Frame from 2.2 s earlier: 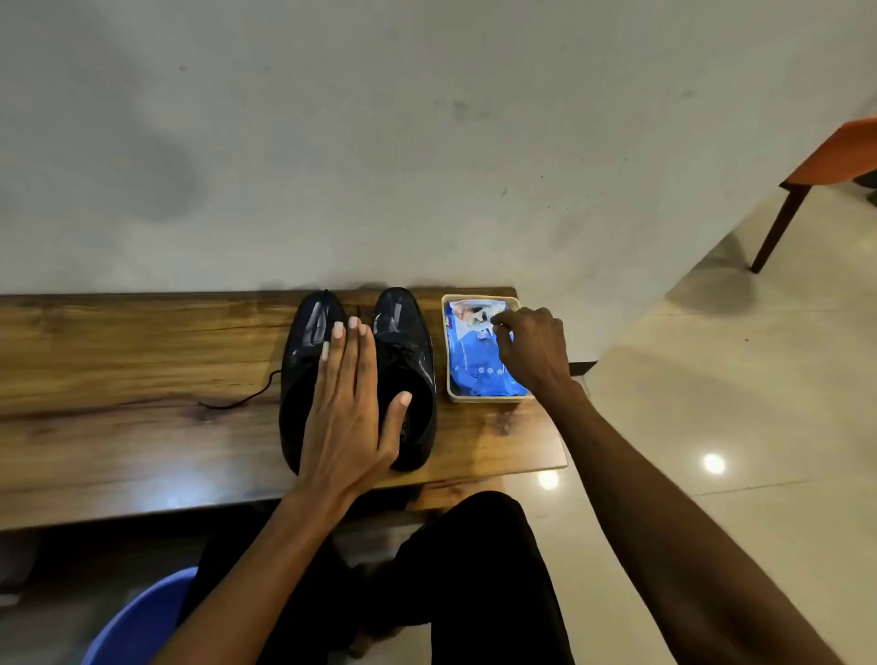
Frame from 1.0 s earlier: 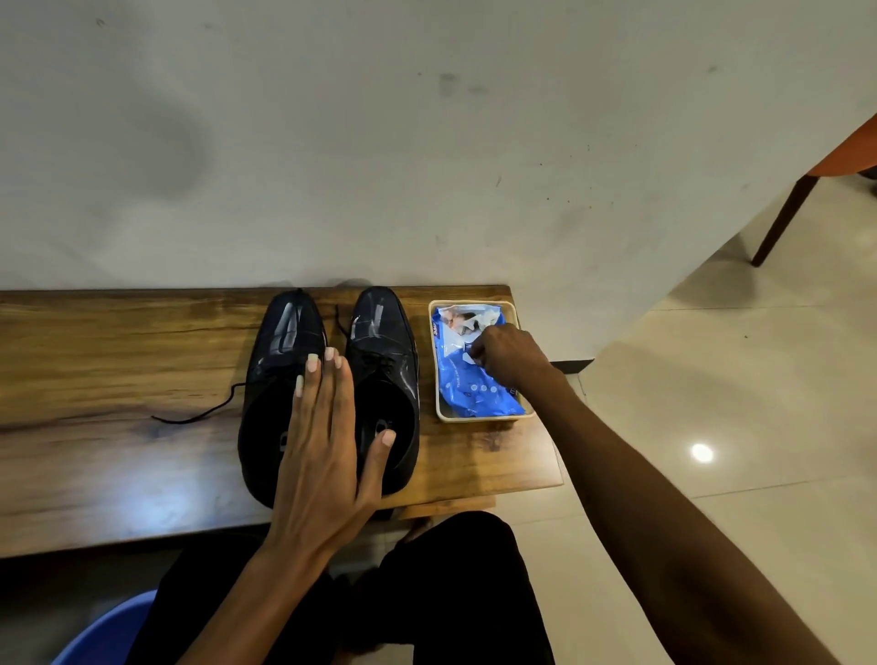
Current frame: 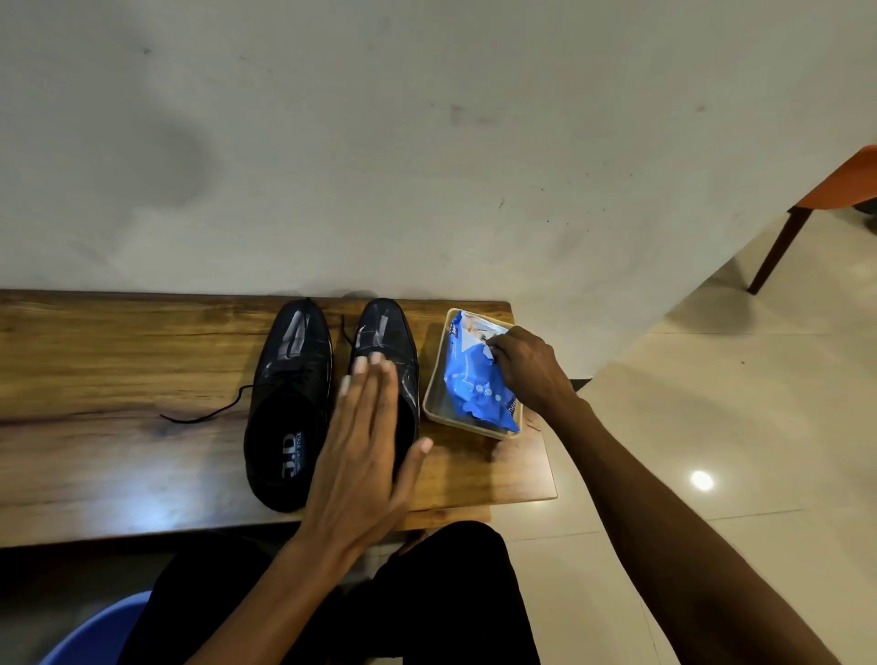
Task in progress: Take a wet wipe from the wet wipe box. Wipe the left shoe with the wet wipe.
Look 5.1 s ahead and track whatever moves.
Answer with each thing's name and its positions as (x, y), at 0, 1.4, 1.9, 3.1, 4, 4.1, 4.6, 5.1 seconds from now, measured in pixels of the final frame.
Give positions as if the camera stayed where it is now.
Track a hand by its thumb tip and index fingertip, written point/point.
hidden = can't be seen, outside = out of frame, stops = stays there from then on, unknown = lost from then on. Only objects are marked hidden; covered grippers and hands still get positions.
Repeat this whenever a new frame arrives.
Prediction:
black leather shoe: (289, 403) (289, 403) (289, 403) (289, 403) (252, 398) stops
white wet wipe: hidden (494, 351) (492, 355) (465, 324) (283, 360) (280, 360) (280, 347) (256, 358)
blue wet wipe pack: (477, 372) (480, 366) (492, 370) (460, 365) stops
left hand: (426, 436)/(387, 364) (521, 428)/(493, 376) (481, 392)/(475, 349) (453, 389)/(436, 359) (294, 390)/(307, 377) (288, 379)/(308, 369) (301, 389)/(302, 371) (318, 400)/(304, 379)
right hand: (493, 349)/(491, 342) (510, 334)/(505, 332) (506, 348)/(492, 338) (476, 330)/(469, 316) (295, 360)/(281, 347) (292, 359)/(280, 347) (284, 351)/(277, 340) (265, 355)/(253, 352)

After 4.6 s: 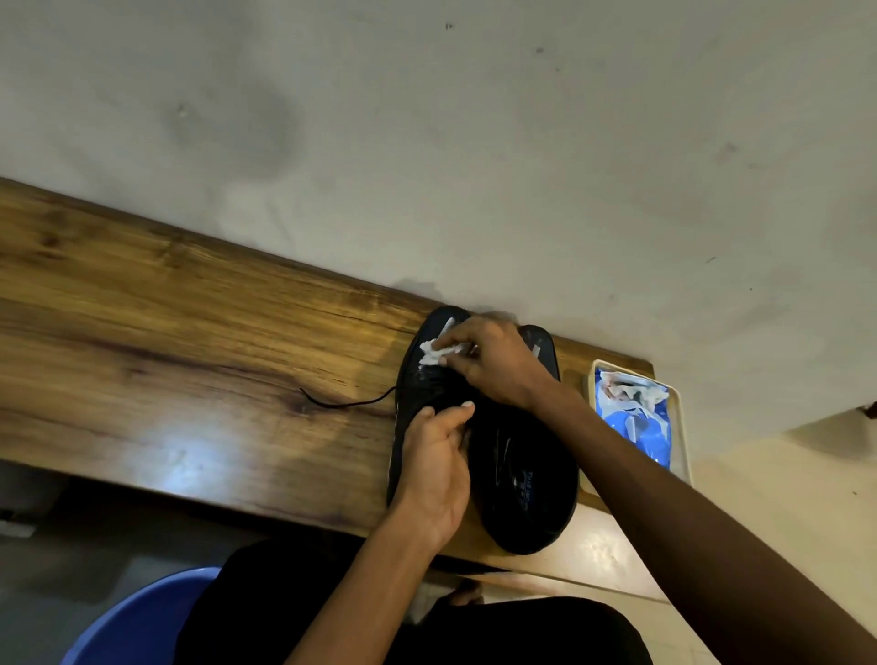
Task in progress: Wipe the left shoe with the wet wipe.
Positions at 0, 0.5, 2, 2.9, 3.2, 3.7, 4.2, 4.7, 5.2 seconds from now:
white wet wipe: (438, 352) (414, 358) (427, 318) (459, 349) (469, 308) (455, 347) (451, 362) (439, 299) (429, 338)
left hand: (476, 406)/(478, 387) (489, 423)/(480, 396) (487, 407)/(448, 394) (466, 404)/(462, 389) (488, 410)/(457, 402) (455, 411)/(432, 395) (421, 376)/(435, 371) (408, 372)/(424, 373) (395, 371)/(421, 377)
right hand: (443, 357)/(436, 343) (424, 357)/(411, 350) (434, 321)/(428, 318) (459, 353)/(452, 341) (470, 313)/(463, 306) (459, 348)/(453, 334) (452, 366)/(450, 350) (443, 302)/(442, 289) (436, 351)/(434, 325)

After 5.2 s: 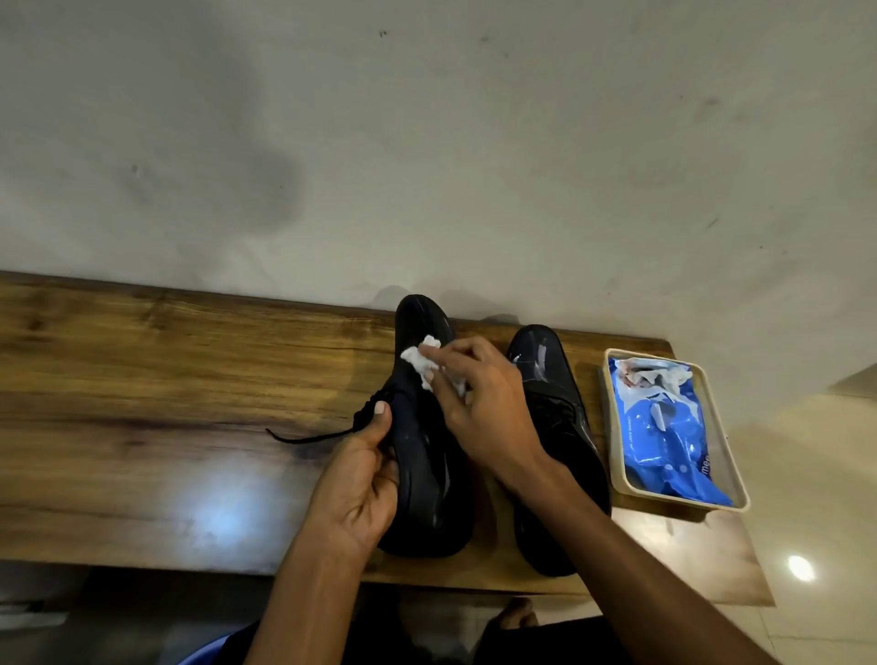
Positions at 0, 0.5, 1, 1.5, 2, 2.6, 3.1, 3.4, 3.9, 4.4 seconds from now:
black leather shoe: (425, 422) (421, 424) (426, 422) (418, 388) (400, 424) (406, 421) (403, 420) (399, 421) (407, 417) (414, 404)
white wet wipe: (423, 359) (427, 319) (435, 334) (403, 424) (402, 406) (409, 335) (411, 343) (417, 388) (391, 289) (431, 450)
left hand: (392, 401)/(421, 402) (395, 398)/(422, 405) (392, 393)/(429, 398) (375, 397)/(409, 401) (362, 403)/(399, 399) (361, 409)/(388, 406) (360, 407)/(389, 408) (363, 409)/(387, 410) (365, 407)/(382, 408) (372, 399)/(404, 396)
right hand: (433, 372)/(426, 345) (438, 322)/(428, 306) (443, 338)/(433, 318) (401, 426)/(391, 401) (405, 416)/(396, 393) (413, 344)/(406, 324) (418, 352)/(418, 338) (420, 400)/(417, 376) (400, 290)/(397, 281) (435, 460)/(425, 425)

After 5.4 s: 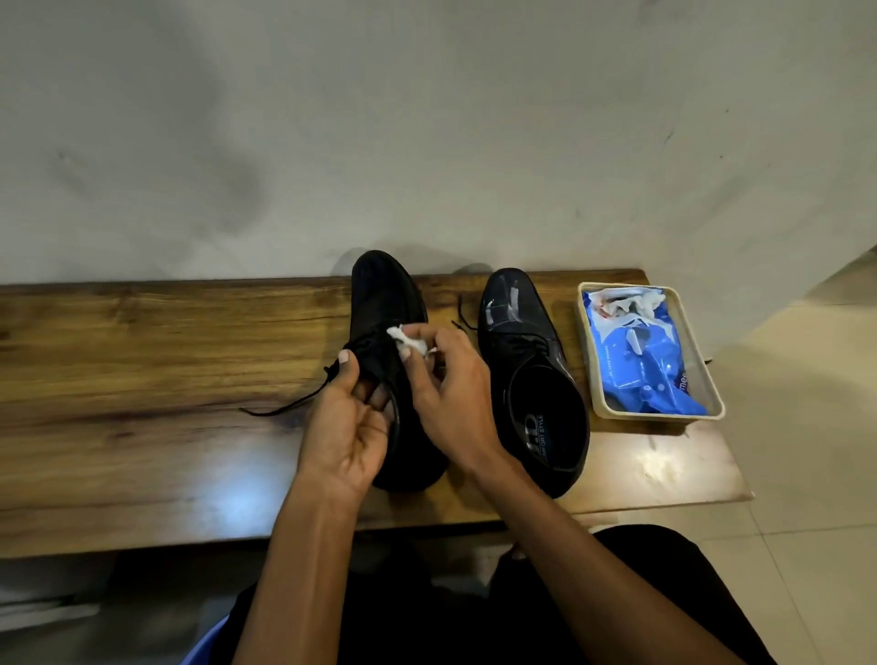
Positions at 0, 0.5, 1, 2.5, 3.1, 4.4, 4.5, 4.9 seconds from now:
black leather shoe: (385, 363) (399, 363) (406, 358) (375, 434) (395, 434) (385, 425) (380, 422) (348, 404)
white wet wipe: (410, 341) (442, 382) (448, 380) (396, 398) (377, 368) (406, 356) (410, 375) (382, 366)
left hand: (352, 351)/(391, 345) (374, 348)/(402, 347) (442, 397)/(434, 416) (353, 390)/(390, 408) (348, 387)/(396, 382) (340, 384)/(380, 355) (333, 383)/(371, 356) (277, 380)/(313, 355)
right hand: (409, 345)/(408, 330) (445, 389)/(438, 381) (449, 383)/(445, 366) (388, 399)/(366, 381) (378, 367)/(358, 360) (406, 361)/(387, 333) (418, 397)/(402, 359) (386, 383)/(381, 337)

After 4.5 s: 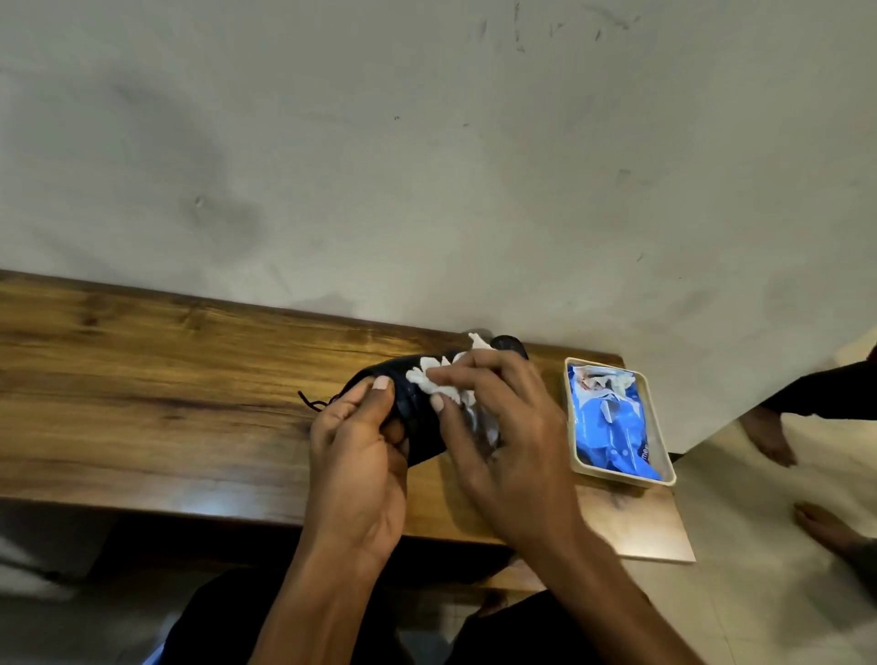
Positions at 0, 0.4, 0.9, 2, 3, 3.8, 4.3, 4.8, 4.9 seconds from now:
black leather shoe: (415, 409) (396, 394) (400, 391) (351, 383) (320, 382) (316, 402) (310, 394) stops
white wet wipe: (441, 378) (429, 365) (441, 347) (397, 392) (337, 347) (314, 297) (391, 414) (382, 420) (382, 417)
left hand: (389, 378)/(417, 364) (355, 368)/(380, 358) (365, 350)/(401, 346) (283, 343)/(323, 335) (303, 351)/(313, 339) (270, 347)/(285, 336) (252, 344)/(261, 340) (243, 343)/(253, 343) (248, 343)/(260, 346)
right hand: (445, 393)/(438, 367) (429, 376)/(431, 348) (440, 374)/(448, 333) (393, 403)/(396, 374) (350, 369)/(341, 343) (323, 309)/(318, 283) (394, 434)/(386, 417) (379, 449)/(370, 421) (382, 440)/(372, 416)

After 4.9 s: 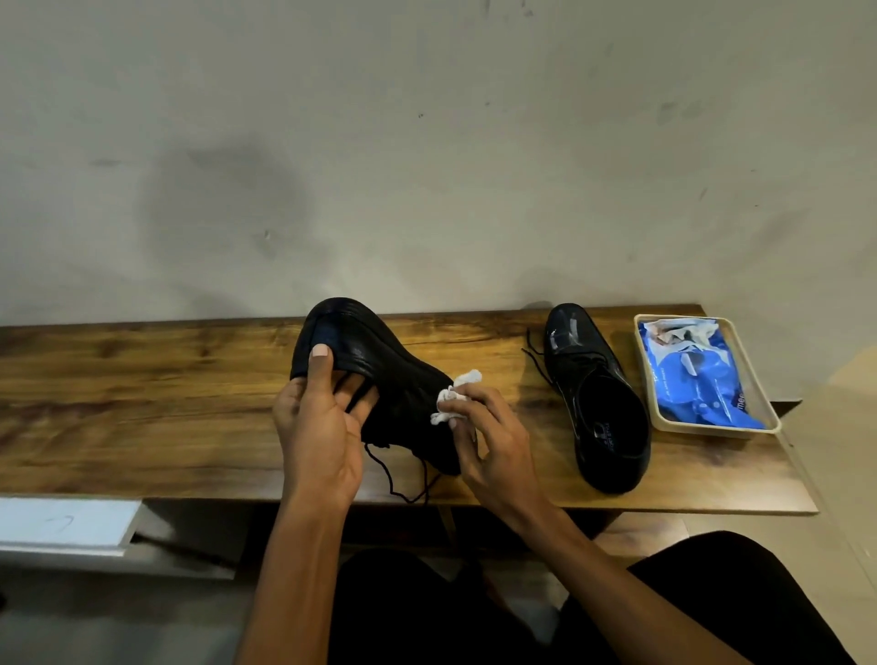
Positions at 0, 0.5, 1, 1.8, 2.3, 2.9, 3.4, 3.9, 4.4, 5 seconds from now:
black leather shoe: (385, 383) (380, 380) (398, 377) (382, 385) (412, 437) (416, 456) (425, 448) (428, 431) (418, 429) (427, 413)
white wet wipe: (454, 398) (437, 375) (396, 308) (417, 362) (442, 396) (410, 412) (407, 389) (449, 400) (436, 407) (472, 411)
left hand: (328, 347)/(337, 348) (328, 343)/(340, 347) (348, 332)/(367, 327) (325, 321)/(346, 327) (351, 372)/(369, 374) (375, 381)/(384, 390) (373, 373)/(384, 383) (404, 408)/(385, 434) (400, 413)/(389, 441) (415, 405)/(417, 424)
right hand: (456, 418)/(444, 398) (442, 394)/(431, 373) (407, 308)/(394, 291) (426, 366)/(418, 355) (451, 413)/(440, 403) (418, 432)/(405, 418) (415, 398)/(402, 391) (452, 415)/(440, 404) (444, 428)/(433, 415) (465, 400)/(464, 393)

